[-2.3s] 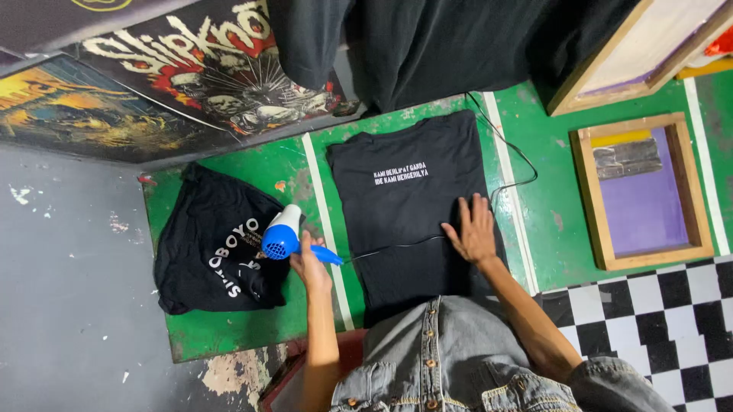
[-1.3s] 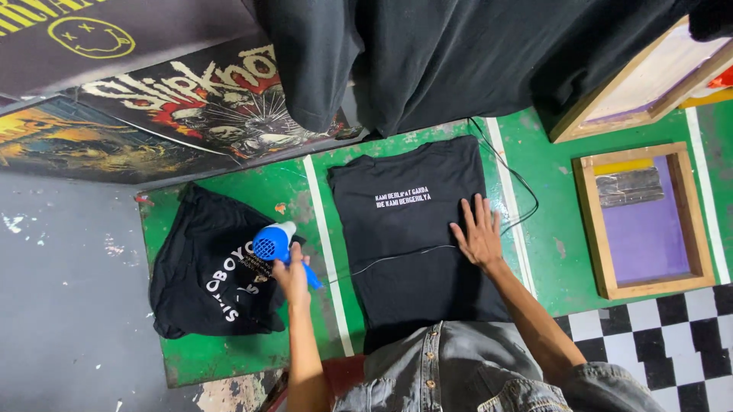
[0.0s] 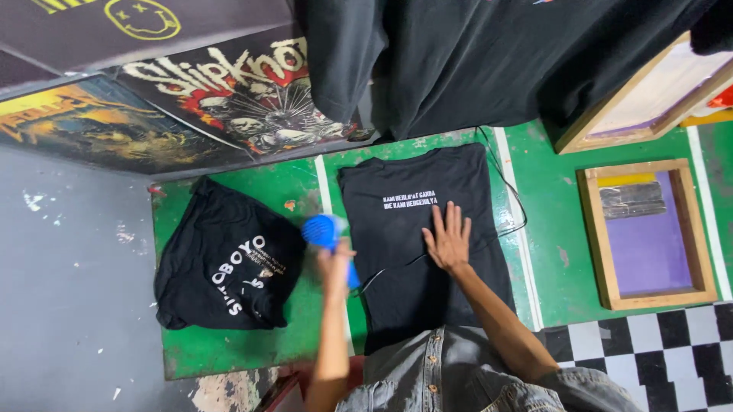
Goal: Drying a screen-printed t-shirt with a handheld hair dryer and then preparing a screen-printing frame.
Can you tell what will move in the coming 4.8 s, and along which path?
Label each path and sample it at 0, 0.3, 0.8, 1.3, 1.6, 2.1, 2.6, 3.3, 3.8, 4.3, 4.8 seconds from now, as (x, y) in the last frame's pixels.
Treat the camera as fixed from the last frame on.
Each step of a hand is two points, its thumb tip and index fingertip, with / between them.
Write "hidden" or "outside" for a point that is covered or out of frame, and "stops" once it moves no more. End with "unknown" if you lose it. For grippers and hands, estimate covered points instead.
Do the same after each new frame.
blue and white hair dryer: (325, 237) (503, 263) (296, 235) (492, 243) (508, 265) (263, 276) (569, 319) (308, 238) (482, 252) (321, 232) (520, 283)
left hand: (344, 246)/(350, 251) (504, 282)/(487, 289) (315, 234)/(320, 247) (496, 269)/(486, 274) (506, 287)/(490, 295) (299, 269)/(289, 272) (548, 338)/(540, 322) (342, 246)/(334, 246) (475, 279)/(466, 278) (350, 244)/(346, 244) (495, 301)/(492, 284)
right hand: (424, 230)/(435, 206) (366, 244)/(363, 220) (451, 226)/(458, 203) (374, 243)/(372, 217) (400, 234)/(400, 210) (449, 231)/(456, 206) (368, 245)/(365, 221) (427, 223)/(433, 200) (396, 230)/(396, 207) (429, 226)/(436, 201) (386, 240)/(387, 215)

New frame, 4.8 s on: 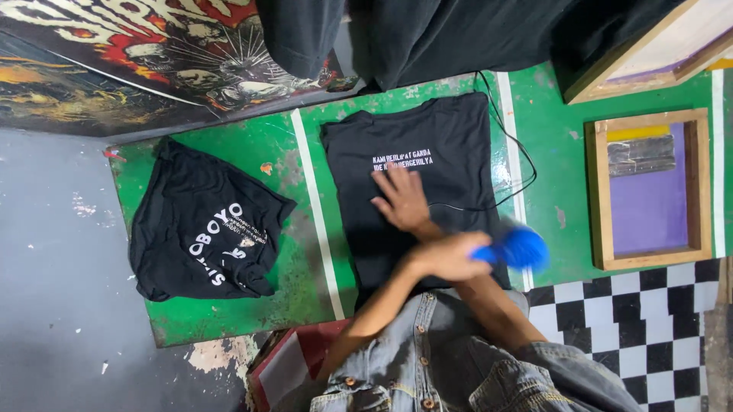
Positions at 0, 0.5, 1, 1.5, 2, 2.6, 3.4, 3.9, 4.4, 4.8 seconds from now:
blue and white hair dryer: (514, 250) (259, 206) (553, 300) (260, 205) (531, 240) (265, 197) (516, 237) (262, 189) (582, 290) (303, 177)
left hand: (486, 269)/(485, 250) (300, 208)/(287, 208) (510, 301)/(524, 290) (292, 206)/(287, 208) (498, 264)/(496, 246) (305, 202)/(294, 201) (489, 263)/(490, 249) (309, 197)/(295, 195) (526, 298)/(543, 283) (331, 193)/(326, 187)
right hand: (375, 200)/(375, 173) (428, 188)/(435, 161) (360, 205)/(358, 179) (445, 183)/(457, 156) (347, 214)/(341, 187) (463, 180)/(473, 155) (385, 197)/(383, 171) (443, 183)/(452, 157) (360, 207)/(356, 181) (456, 187)/(465, 160)

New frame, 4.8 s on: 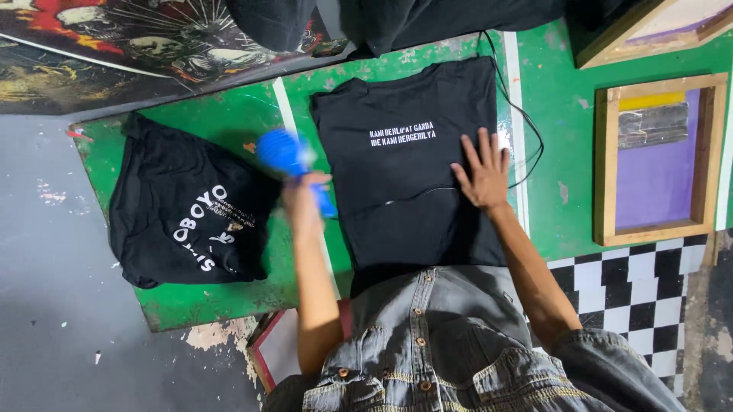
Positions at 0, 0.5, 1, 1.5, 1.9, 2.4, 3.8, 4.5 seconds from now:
blue and white hair dryer: (289, 158) (453, 178) (436, 168) (311, 163) (565, 267) (248, 185) (258, 185) (429, 185)
left hand: (319, 174)/(314, 168) (446, 219)/(438, 196) (439, 201)/(434, 201) (346, 186)/(345, 188) (521, 278)/(529, 260) (281, 186)/(275, 188) (288, 183)/(284, 191) (442, 210)/(435, 219)
right hand: (451, 167)/(461, 137) (374, 175)/(371, 149) (400, 174)/(400, 145) (420, 158)/(430, 128) (357, 175)/(355, 144) (459, 155)/(476, 124) (444, 159)/(458, 129) (407, 165)/(410, 137)

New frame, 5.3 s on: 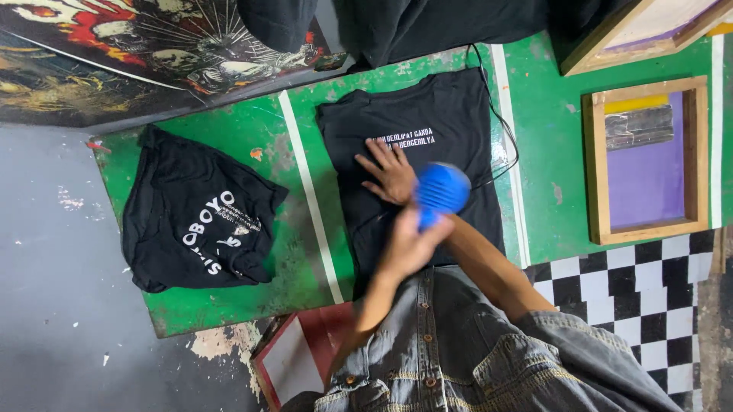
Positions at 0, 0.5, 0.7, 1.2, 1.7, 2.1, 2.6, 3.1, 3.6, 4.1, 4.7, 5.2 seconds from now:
blue and white hair dryer: (440, 191) (326, 177) (236, 216) (474, 191) (374, 169) (239, 192) (536, 226) (277, 166) (509, 198) (264, 161) (500, 210) (290, 165)
left hand: (450, 224)/(443, 222) (355, 190)/(353, 189) (264, 205)/(265, 210) (473, 222)/(466, 218) (393, 190)/(384, 187) (274, 189)/(264, 192) (515, 247)/(506, 237) (312, 172)/(302, 174) (498, 224)/(485, 210) (302, 171)/(288, 167) (489, 230)/(484, 213) (323, 179)/(312, 174)
right hand: (365, 182)/(359, 156) (430, 171)/(435, 142) (457, 168)/(472, 138) (370, 179)/(369, 150) (426, 170)/(430, 140) (432, 161)/(444, 132) (371, 178)/(369, 148) (450, 165)/(464, 136) (378, 176)/(377, 146) (449, 169)/(462, 138) (372, 178)/(371, 146) (434, 168)/(444, 136)

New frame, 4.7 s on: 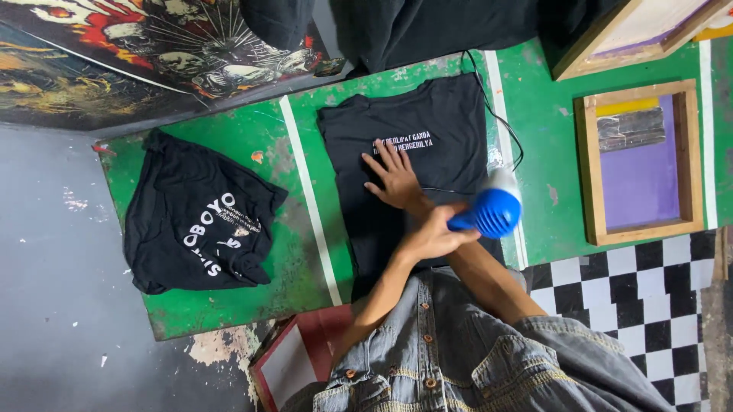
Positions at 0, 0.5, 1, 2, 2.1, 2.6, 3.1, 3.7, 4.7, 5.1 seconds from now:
blue and white hair dryer: (493, 211) (286, 174) (484, 192) (361, 167) (356, 165) (473, 189) (282, 180) (469, 194) (516, 176) (377, 146)
left hand: (482, 230)/(477, 214) (319, 186)/(309, 181) (478, 218)/(467, 209) (378, 186)/(369, 177) (377, 183)/(367, 175) (468, 213)/(462, 207) (318, 189)/(306, 185) (464, 219)/(456, 218) (499, 204)/(495, 196) (394, 169)/(383, 165)
right hand: (367, 185)/(365, 154) (428, 173)/(436, 142) (367, 186)/(365, 154) (402, 172)/(406, 141) (396, 173)/(399, 143) (375, 181)/(373, 151) (430, 164)/(441, 132) (382, 187)/(379, 158) (377, 179)/(375, 150) (426, 166)/(436, 136)

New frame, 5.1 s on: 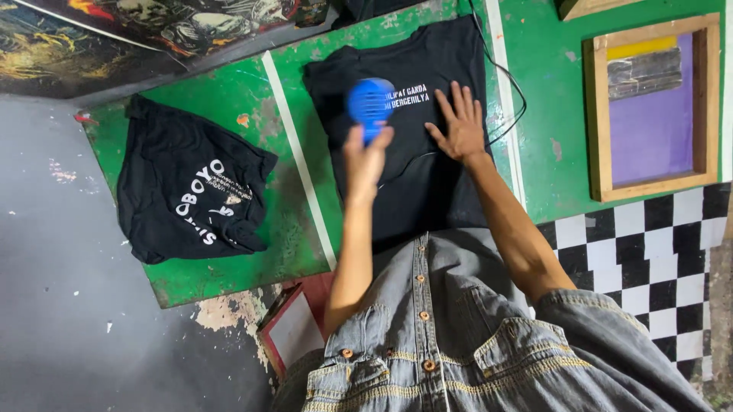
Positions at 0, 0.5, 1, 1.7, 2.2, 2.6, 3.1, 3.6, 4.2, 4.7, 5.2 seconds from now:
blue and white hair dryer: (370, 106) (340, 128) (495, 168) (348, 144) (468, 162) (274, 147) (495, 172) (319, 135) (465, 155) (339, 132) (331, 143)
left hand: (388, 132)/(377, 128) (366, 145)/(357, 144) (481, 192)/(473, 179) (369, 165)/(366, 162) (470, 193)/(465, 196) (303, 153)/(302, 158) (486, 200)/(471, 193) (343, 153)/(326, 152) (464, 181)/(453, 176) (361, 154)/(351, 154) (356, 161)/(352, 158)
right hand: (425, 127)/(435, 93) (384, 137)/(391, 106) (362, 150)/(362, 117) (387, 142)/(395, 106) (372, 148)/(373, 116) (424, 129)/(434, 96) (361, 163)/(355, 133) (421, 138)/(425, 106) (367, 151)/(366, 120) (426, 134)/(432, 102) (410, 133)/(415, 102)

